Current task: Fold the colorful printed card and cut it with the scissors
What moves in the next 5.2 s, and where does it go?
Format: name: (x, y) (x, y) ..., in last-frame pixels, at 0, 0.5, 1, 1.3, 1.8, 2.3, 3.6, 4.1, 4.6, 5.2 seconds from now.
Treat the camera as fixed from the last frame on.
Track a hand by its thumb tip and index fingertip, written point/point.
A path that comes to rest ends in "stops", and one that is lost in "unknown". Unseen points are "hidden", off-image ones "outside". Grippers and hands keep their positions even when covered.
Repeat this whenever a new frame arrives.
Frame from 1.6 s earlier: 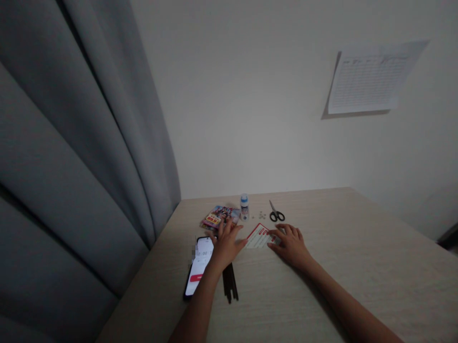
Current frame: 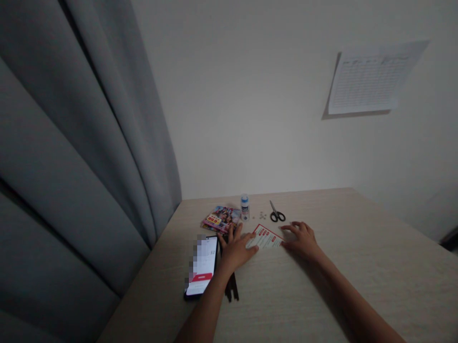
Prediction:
right hand: (284, 243)/(282, 228) (291, 242)/(285, 228) (289, 242)/(276, 234) (272, 245)/(271, 240) (269, 246)/(271, 239) (269, 247)/(271, 238) (281, 243)/(277, 235) (285, 244)/(278, 235) (286, 242)/(278, 237) (286, 240)/(281, 236)

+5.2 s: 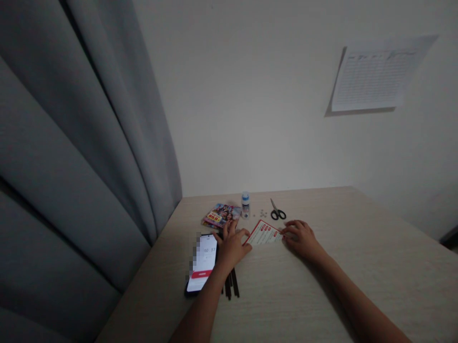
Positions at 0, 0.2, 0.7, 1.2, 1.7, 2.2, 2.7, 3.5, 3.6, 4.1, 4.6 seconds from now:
left hand: (247, 247)/(249, 238) (246, 247)/(248, 238) (243, 249)/(249, 238) (241, 249)/(249, 237) (238, 248)/(247, 237) (250, 250)/(249, 237) (248, 242)/(249, 235) (246, 239)/(249, 232) stops

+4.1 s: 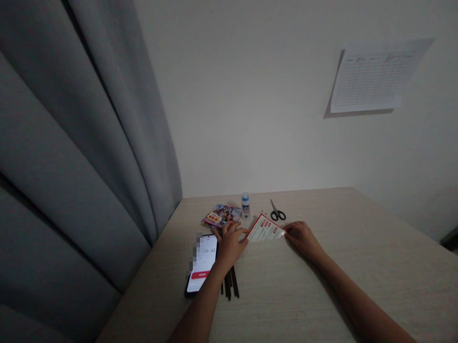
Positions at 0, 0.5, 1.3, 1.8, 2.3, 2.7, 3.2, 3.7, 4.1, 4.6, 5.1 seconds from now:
colorful printed card: (263, 230) (264, 229) (265, 229) (266, 230) (266, 235) (267, 241) (268, 241) (268, 243) (267, 244) stops
left hand: (247, 240)/(249, 233) (245, 240)/(248, 234) (246, 239)/(248, 235) (247, 239)/(248, 237) (249, 237)/(248, 240) (249, 244)/(252, 231) (253, 247)/(259, 238) (256, 248)/(260, 243) (256, 249)/(262, 241) (258, 253)/(262, 241) (261, 258)/(261, 243)
right hand: (287, 233)/(283, 232) (286, 233)/(282, 230) (286, 234)/(283, 231) (287, 234)/(286, 234) (286, 237)/(285, 238) (286, 238)/(279, 234) (287, 237)/(283, 234) (283, 240)/(279, 231) (285, 238)/(276, 229) (283, 239)/(277, 235) (284, 242)/(275, 239)

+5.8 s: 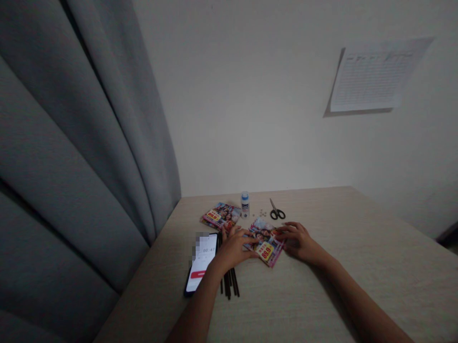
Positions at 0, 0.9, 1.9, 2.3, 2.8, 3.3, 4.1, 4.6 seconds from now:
colorful printed card: (264, 241) (263, 232) stops
left hand: (259, 256)/(261, 242) (256, 249)/(254, 243) (251, 241)/(254, 236) (251, 241)/(254, 235) stops
right hand: (284, 247)/(276, 239) (280, 238)/(276, 236) stops

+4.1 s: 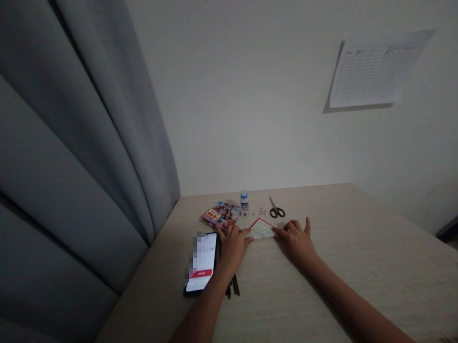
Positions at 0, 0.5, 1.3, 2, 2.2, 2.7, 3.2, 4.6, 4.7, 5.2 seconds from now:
left hand: (252, 238)/(251, 230) (253, 238)/(250, 232) (254, 236)/(255, 232) (255, 236)/(258, 227) (255, 235)/(258, 228) (256, 234)/(258, 227) (258, 234)/(261, 225) stops
right hand: (277, 235)/(273, 229) (277, 236)/(273, 230) (276, 236)/(273, 230) (278, 237)/(272, 230) (277, 237)/(272, 230) (277, 237)/(271, 230) (277, 236)/(271, 230) (270, 236)/(274, 233) stops

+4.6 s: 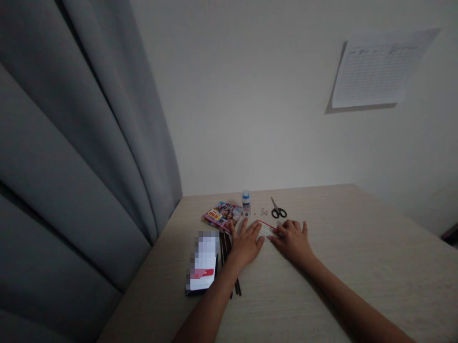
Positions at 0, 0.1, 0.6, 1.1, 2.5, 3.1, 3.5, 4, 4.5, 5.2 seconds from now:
right hand: (271, 237)/(276, 233) (272, 235)/(276, 233) (269, 238)/(276, 232) (275, 236)/(278, 220) (275, 239)/(268, 232) (288, 234)/(290, 237) (274, 235)/(283, 229) (280, 234)/(283, 224) (290, 233)/(283, 223) (290, 232)/(276, 227)

